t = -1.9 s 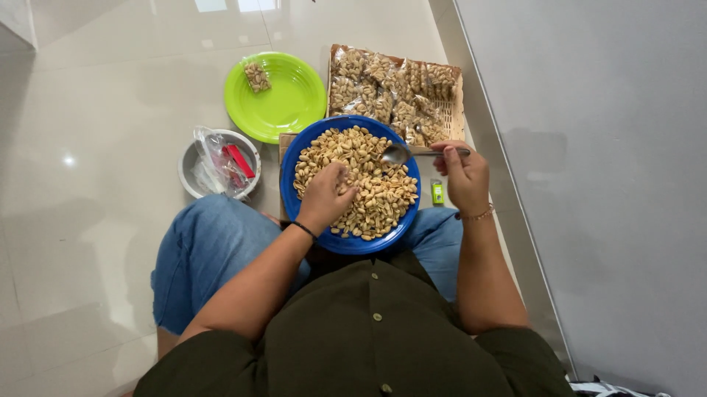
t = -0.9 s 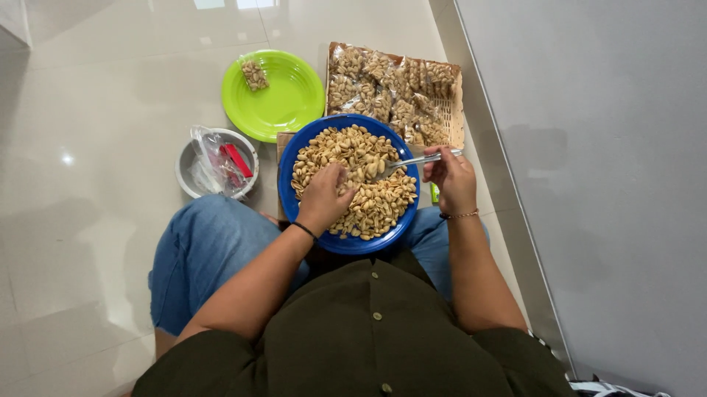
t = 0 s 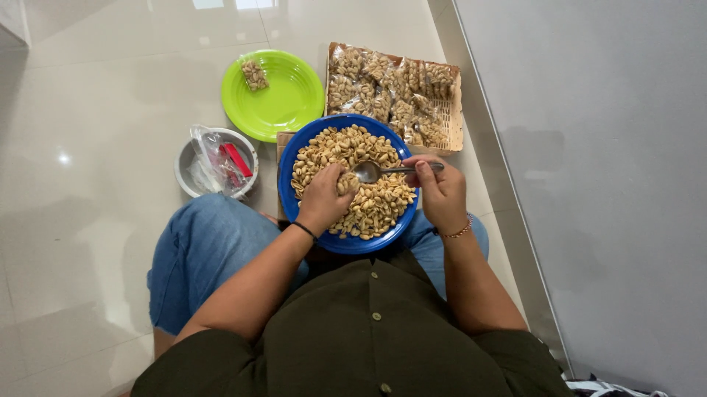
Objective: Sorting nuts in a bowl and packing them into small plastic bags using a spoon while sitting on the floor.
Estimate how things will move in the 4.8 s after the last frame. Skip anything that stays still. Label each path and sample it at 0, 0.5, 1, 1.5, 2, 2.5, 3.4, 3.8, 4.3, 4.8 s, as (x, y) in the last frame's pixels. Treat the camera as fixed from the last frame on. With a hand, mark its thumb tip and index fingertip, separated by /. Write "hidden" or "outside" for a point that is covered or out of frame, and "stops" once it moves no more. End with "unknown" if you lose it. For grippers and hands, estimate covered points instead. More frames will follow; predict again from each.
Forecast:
metal spoon: (395, 170) (413, 158) (388, 195) stops
small clear plastic nut bag: (348, 183) (344, 178) (348, 175) (367, 184) (372, 195) (373, 199) (273, 78) (278, 73) stops
left hand: (353, 191)/(345, 177) (351, 183)/(341, 169) (361, 186)/(358, 161) (374, 193)/(373, 172) (374, 182)/(378, 180) (378, 188)/(378, 184) (270, 74)/(268, 69) (274, 62)/(275, 65) (275, 63)/(270, 56) (270, 48)/(260, 22)
right hand: (421, 160)/(405, 163) (448, 151)/(432, 152) (400, 226)/(390, 211) (375, 187)/(375, 174) (371, 190)/(375, 177) (377, 182)/(378, 183) (445, 170)/(440, 172) (441, 173)/(435, 177) stops

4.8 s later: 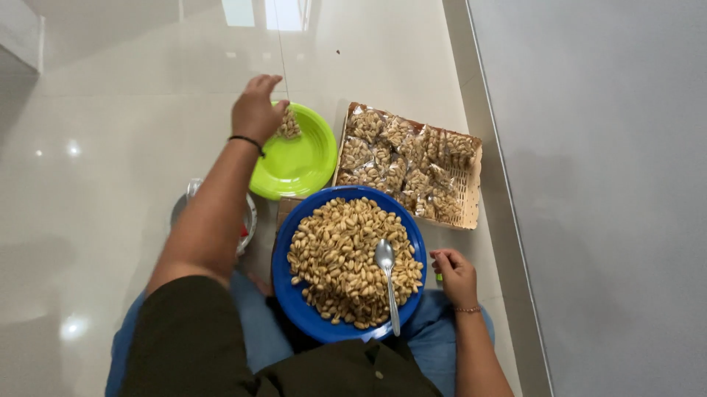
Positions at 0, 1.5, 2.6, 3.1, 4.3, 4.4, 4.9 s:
small clear plastic nut bag: hidden hidden (193, 223) (367, 268) (360, 306) (356, 310) (379, 285)
left hand: (285, 103)/(278, 78) (190, 228)/(186, 219) (192, 219)/(183, 218) (346, 268)/(345, 267) (365, 285)/(360, 284) (367, 287)/(358, 287) (365, 286)/(370, 280)
right hand: (440, 253)/(433, 254) (436, 247)/(430, 248) (451, 244)/(444, 244) (396, 257)/(387, 258) (363, 297)/(365, 300) (365, 292)/(370, 300) (418, 263)/(402, 272)

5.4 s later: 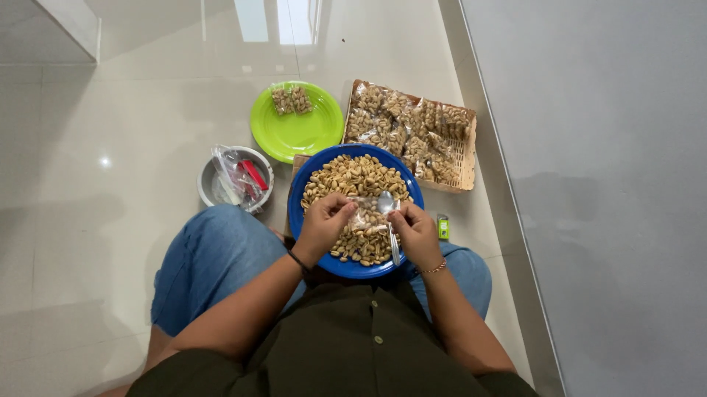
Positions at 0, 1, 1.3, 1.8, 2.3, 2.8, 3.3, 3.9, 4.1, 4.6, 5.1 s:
metal spoon: (390, 226) (390, 226) (390, 226) (390, 226) (390, 226) (390, 226) (390, 226) (390, 226) (390, 226) (390, 226) (407, 208)
small clear plastic nut bag: (370, 214) (371, 219) (370, 221) (367, 224) (361, 226) (362, 228) (363, 228) (361, 220) (358, 209) (346, 202) (343, 203)
left hand: (355, 203)/(355, 208) (359, 212)/(358, 216) (367, 219)/(362, 217) (367, 219)/(365, 223) (355, 221)/(357, 211) (371, 236)/(374, 208) (364, 229)/(361, 217) (360, 228)/(359, 215) (362, 215)/(357, 207) (350, 197)/(347, 198) (353, 203)/(344, 197)
right hand: (392, 210)/(392, 221) (396, 208)/(413, 199) (357, 234)/(371, 224) (362, 233)/(366, 226) (366, 230)/(359, 227) (368, 229)/(361, 223) (363, 229)/(361, 229) (359, 230)/(361, 220) (362, 219)/(357, 212) (398, 279)/(384, 244) (441, 201)/(428, 195)

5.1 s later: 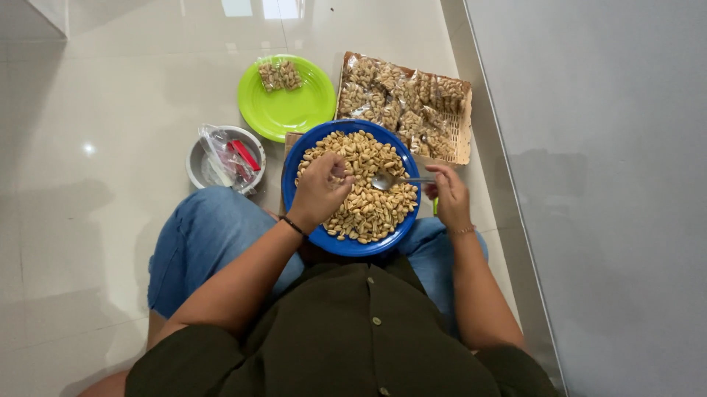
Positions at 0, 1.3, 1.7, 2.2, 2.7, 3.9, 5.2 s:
metal spoon: (409, 181) (425, 177) (424, 181) (420, 184) (389, 197) (408, 174) (399, 180)
small clear plastic nut bag: (340, 180) (357, 179) (366, 185) (369, 188) (366, 187) (346, 182) (354, 185)
left hand: (350, 179)/(341, 173) (358, 188)/(354, 179) (367, 208)/(363, 194) (372, 209)/(365, 195) (372, 195)/(370, 179) (347, 182)/(346, 179) (358, 194)/(357, 182)
right hand: (440, 174)/(427, 169) (481, 168)/(460, 169) (482, 165)/(461, 169) (473, 167)/(453, 172) (398, 200)/(395, 193) (450, 164)/(437, 166) (440, 172)/(421, 178)

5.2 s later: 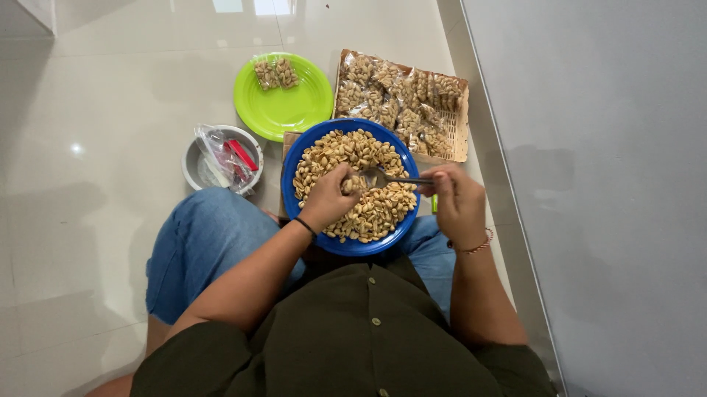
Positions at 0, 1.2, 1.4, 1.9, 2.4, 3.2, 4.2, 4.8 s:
metal spoon: (402, 180) (416, 173) (405, 177) (417, 177) (397, 192) stops
small clear plastic nut bag: (352, 184) (351, 180) (354, 181) (354, 173) (376, 177) stops
left hand: (357, 193)/(355, 181) (353, 187)/(350, 178) (358, 192)/(353, 180) (366, 190)/(355, 170) (382, 190)/(373, 172) (385, 184)/(384, 181) (386, 186)/(389, 164) (386, 184)/(388, 174)
right hand: (441, 171)/(422, 176) (469, 162)/(453, 166) (450, 167)/(430, 171) (451, 183)/(441, 183) (395, 194)/(399, 169) (383, 178)/(385, 170) (387, 175)/(386, 165) (386, 178)/(389, 164)

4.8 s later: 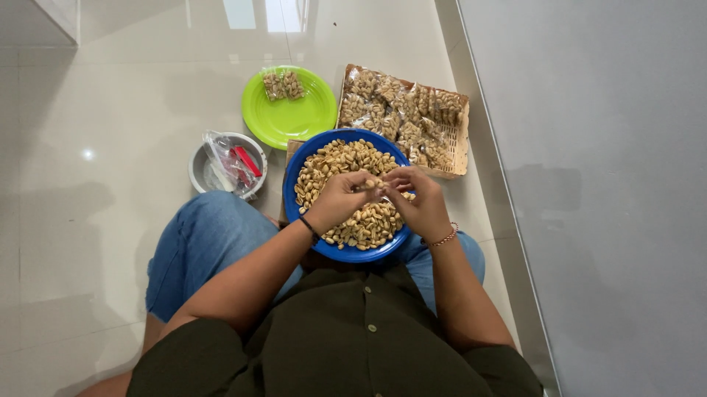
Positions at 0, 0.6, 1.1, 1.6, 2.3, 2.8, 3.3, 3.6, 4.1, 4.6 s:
small clear plastic nut bag: (374, 185) (375, 190) (299, 119) (305, 92) stops
bundle of empty clear plastic bags: (223, 162) (223, 162) (223, 162) (223, 162) (223, 162) (223, 162) (223, 162) (223, 162) (211, 156) (222, 178)
left hand: (383, 194)/(385, 185) (386, 202)/(389, 181) (309, 113)/(306, 127) (307, 93)/(306, 90) (305, 94)/(299, 73) (278, 66)/(272, 51) (206, 139)/(196, 140) (254, 196)/(250, 186) (246, 179)/(235, 171) (239, 191)/(232, 186)
right hand: (383, 188)/(386, 175) (382, 190)/(385, 181) (447, 208)/(448, 196) (453, 227)/(448, 228) (450, 228)/(445, 229) (451, 226)/(446, 226) (456, 223)/(451, 223) (454, 221)/(450, 222) stops

